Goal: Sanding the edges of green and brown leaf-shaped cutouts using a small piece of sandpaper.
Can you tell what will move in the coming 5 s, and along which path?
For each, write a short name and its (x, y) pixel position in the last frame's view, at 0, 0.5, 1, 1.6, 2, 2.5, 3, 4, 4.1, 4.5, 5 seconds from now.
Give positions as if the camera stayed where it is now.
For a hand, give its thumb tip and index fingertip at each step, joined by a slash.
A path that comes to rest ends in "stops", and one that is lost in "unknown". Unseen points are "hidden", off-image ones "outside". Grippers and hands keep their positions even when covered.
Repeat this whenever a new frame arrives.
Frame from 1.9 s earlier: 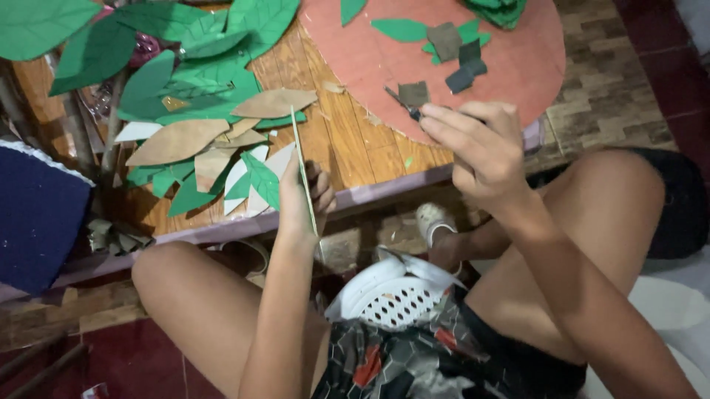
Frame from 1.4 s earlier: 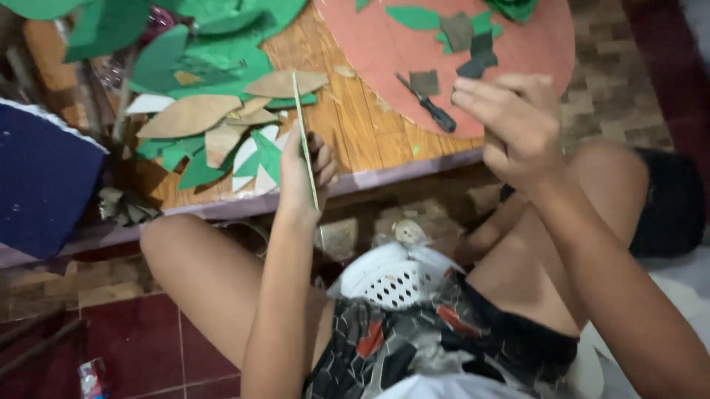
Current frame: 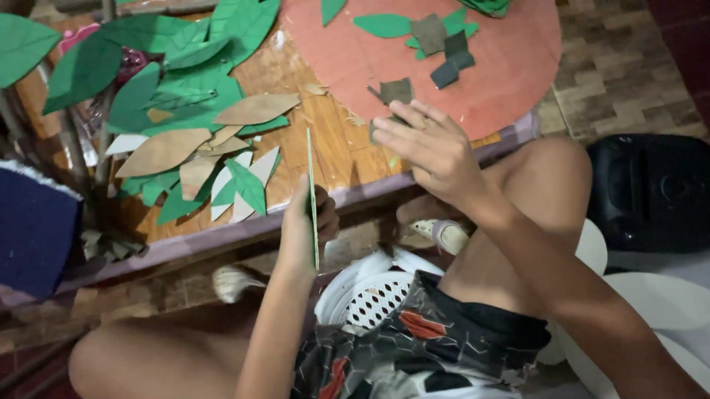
green leaf-shaped cutout: (313, 199) (279, 184) (312, 182) (326, 177) (325, 119) (340, 167) (325, 167) (328, 172) (322, 164) (319, 157) (300, 143)
small dark sandpaper piece: (385, 127) (377, 110) (381, 130) (335, 162) (344, 149) (341, 177) (321, 161) (338, 168) (337, 164) (359, 170) (324, 156)
left hand: (305, 170)/(311, 208) (273, 160)/(282, 204) (293, 160)/(301, 200) (326, 137)/(325, 168) (308, 103)/(313, 125) (329, 170)/(338, 183) (335, 164)/(348, 174) (337, 168)/(345, 184) (325, 154)/(350, 169) (338, 156)/(341, 154) (315, 156)/(277, 137)
right hand: (405, 136)/(371, 134) (390, 115)/(367, 101) (389, 138)/(371, 127) (344, 175)/(320, 162) (366, 159)/(329, 165) (349, 191)/(330, 166) (349, 171)/(319, 165) (347, 177)/(333, 165) (347, 169)/(332, 158) (345, 173)/(333, 162) (369, 145)/(364, 132)

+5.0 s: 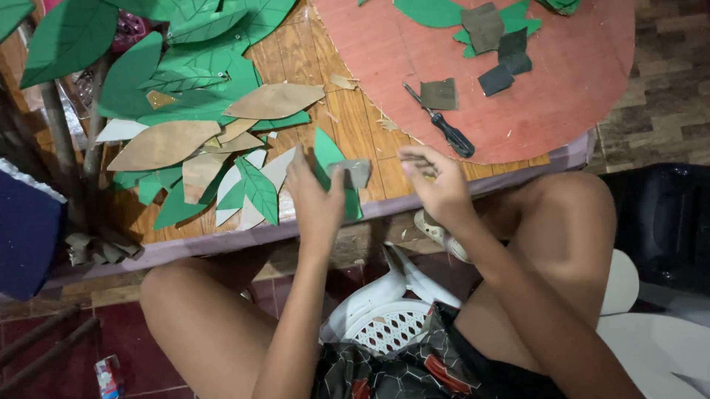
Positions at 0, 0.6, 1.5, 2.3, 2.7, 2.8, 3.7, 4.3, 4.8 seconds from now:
small dark sandpaper piece: (351, 173) (340, 176) (373, 200) (378, 205) stops
left hand: (340, 172)/(300, 145) (351, 167)/(344, 165) (387, 194)/(375, 183) (386, 199)/(382, 197) (386, 202)/(378, 197) (385, 202)/(377, 198) (385, 203)/(375, 200) stops
right hand: (404, 167)/(400, 150) (405, 168)/(389, 163) (402, 182)/(392, 175) (400, 183)/(391, 176) (400, 186)/(392, 178) (400, 189)/(392, 180) (404, 196)/(396, 186) (399, 194)/(391, 180) (394, 202)/(386, 183)

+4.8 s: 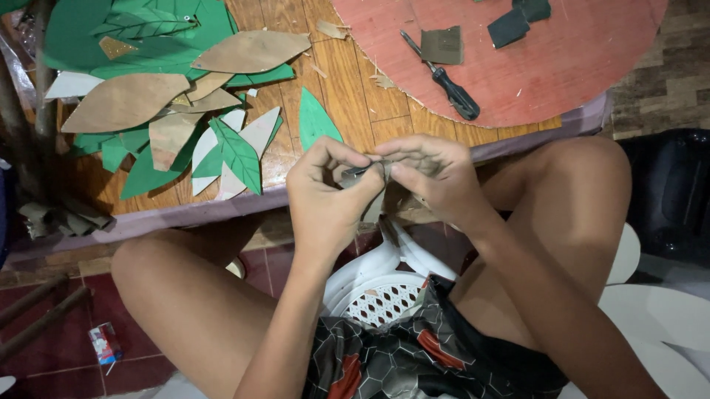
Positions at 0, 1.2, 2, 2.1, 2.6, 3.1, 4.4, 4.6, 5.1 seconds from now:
small dark sandpaper piece: (366, 174) (366, 187) (367, 185) (366, 185) (366, 184) (365, 184) (371, 178) (382, 177) (394, 167)
left hand: (374, 170)/(361, 166) (372, 186)/(368, 181) (373, 183)/(369, 180) (372, 183)/(368, 180) (371, 181)/(366, 179) (372, 182)/(366, 181) (369, 171)/(363, 169) (367, 170)/(366, 150) (363, 169)/(362, 163)
right hand: (387, 167)/(377, 145) (389, 180)/(378, 160) (391, 175)/(380, 157) (391, 175)/(380, 157) (389, 174)/(377, 156) (389, 173)/(376, 155) (385, 182)/(372, 152) (377, 197)/(372, 140) (403, 174)/(403, 173)

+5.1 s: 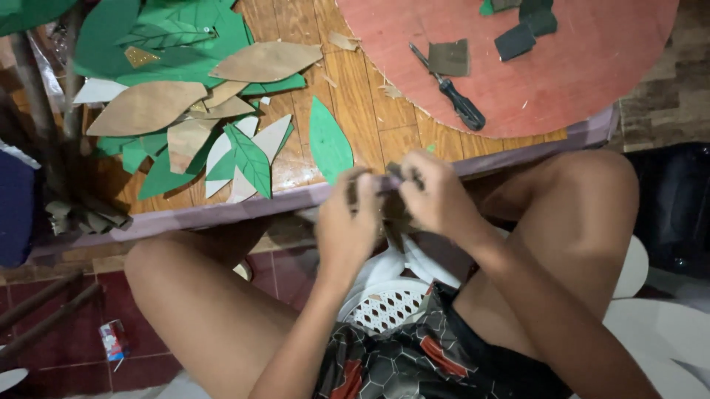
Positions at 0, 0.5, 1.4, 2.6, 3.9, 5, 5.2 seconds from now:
green leaf-shaped cutout: (331, 142) (337, 143) (373, 167) (364, 165) (369, 171) (372, 178) (381, 186)
small dark sandpaper piece: (399, 175) (414, 145) (383, 182) (380, 168) (371, 170) (371, 210) (387, 172)
left hand: (370, 177)/(369, 170) (351, 180)/(350, 197) (364, 186)/(376, 214) (363, 191)/(373, 215) (358, 192)/(364, 220) (367, 206)/(369, 232) (372, 205)/(374, 231)
right hand: (408, 182)/(408, 181) (409, 165)/(417, 159) (376, 180)/(380, 183) (387, 176)/(384, 171) (389, 178)/(372, 169) (386, 210)/(372, 208) (404, 187)/(385, 183)

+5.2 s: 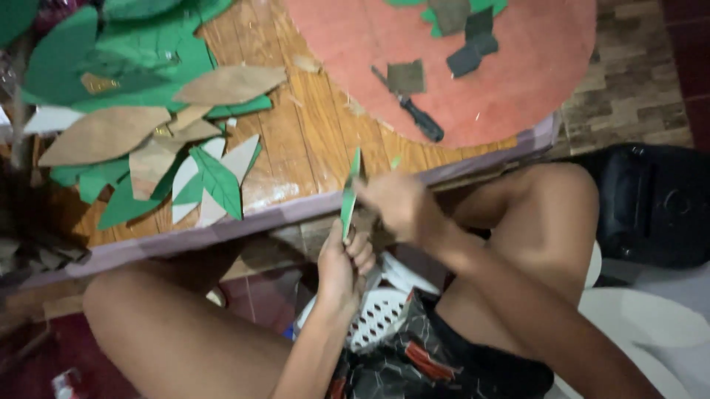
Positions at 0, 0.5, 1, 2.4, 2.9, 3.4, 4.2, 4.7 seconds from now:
green leaf-shaped cutout: (349, 196) (352, 190) (349, 186) (347, 189) (326, 188) (332, 181) (328, 189) (325, 193)
small dark sandpaper piece: (355, 183) (354, 177) (349, 172) (383, 178) (365, 179) (355, 185) (337, 189) (374, 167)
left hand: (343, 217)/(347, 241) (343, 214)/(350, 237) (342, 210)/(348, 235) (359, 196)/(354, 184) (313, 163)/(312, 170) (321, 152)/(320, 165) (322, 157)/(327, 172) (318, 163)/(320, 179)
right hand: (372, 197)/(354, 194) (377, 182)/(352, 180) (368, 176)/(350, 173) (355, 188)/(365, 194) (369, 180)/(351, 175) (353, 190)/(353, 178) (345, 203)/(334, 196) (375, 177)/(384, 171)

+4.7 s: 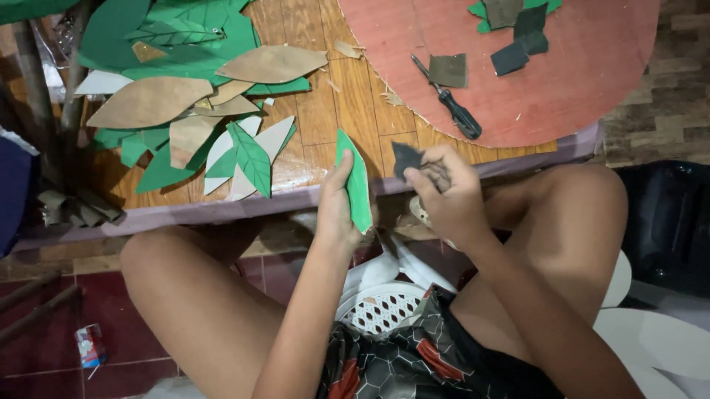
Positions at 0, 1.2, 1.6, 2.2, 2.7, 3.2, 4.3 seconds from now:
green leaf-shaped cutout: (355, 182) (365, 200) (368, 198) (365, 197) (358, 200) (350, 193) (361, 203)
small dark sandpaper piece: (407, 160) (404, 185) (410, 183) (402, 181) (374, 169) (364, 187) hidden
left hand: (352, 150)/(351, 167) (384, 184)/(362, 184) (385, 186)/(360, 180) (382, 181)/(359, 179) (362, 168)/(348, 170) (345, 162)/(353, 181) (357, 178)/(365, 189)
right hand: (408, 170)/(418, 165) (390, 200)/(389, 164) (397, 189)/(397, 189) (394, 184)/(387, 184) (390, 174)/(368, 167) (384, 190)/(356, 179) (373, 233)/(347, 227)

